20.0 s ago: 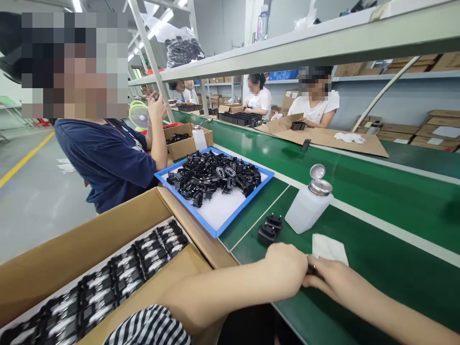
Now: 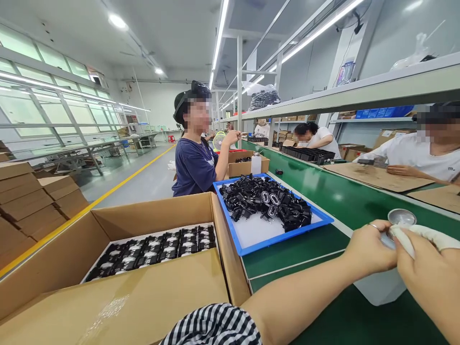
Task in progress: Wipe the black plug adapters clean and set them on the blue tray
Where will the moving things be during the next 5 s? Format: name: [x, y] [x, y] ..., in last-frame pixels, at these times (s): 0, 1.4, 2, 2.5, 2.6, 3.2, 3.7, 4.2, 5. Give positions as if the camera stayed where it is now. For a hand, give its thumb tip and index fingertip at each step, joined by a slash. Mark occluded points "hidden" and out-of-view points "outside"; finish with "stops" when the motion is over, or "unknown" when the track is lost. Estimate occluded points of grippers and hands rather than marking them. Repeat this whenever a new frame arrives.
white wiping cloth: hidden [428, 234] outside [427, 234] [450, 240] [420, 237] outside [441, 233] [431, 232]
white pump bottle with metal lid: [387, 268] [395, 265] [396, 264] [395, 264] [395, 264] [394, 265] [399, 266] stops
left hand: [404, 248]/[413, 234] [419, 250]/[414, 232] [432, 254]/[418, 237] [427, 254]/[413, 236] [427, 254]/[415, 235] [427, 252]/[411, 237] [434, 255]/[416, 238] [435, 254]/[416, 235] [430, 252]/[418, 236]

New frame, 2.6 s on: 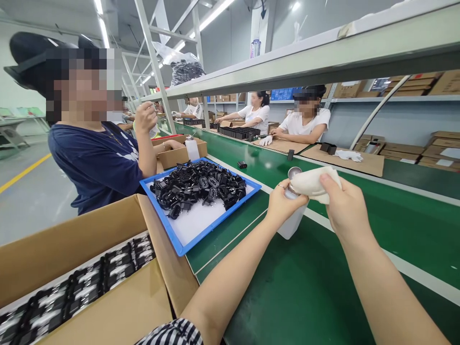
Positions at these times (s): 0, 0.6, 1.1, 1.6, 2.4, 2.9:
white wiping cloth: [315, 183] [302, 186] [323, 180] [311, 179] [307, 180] [320, 181]
right hand: [321, 173]/[311, 178] [304, 185]/[297, 183] [332, 173]/[322, 177] [315, 176]/[307, 182] [306, 181]/[299, 179] [329, 169]/[314, 175]

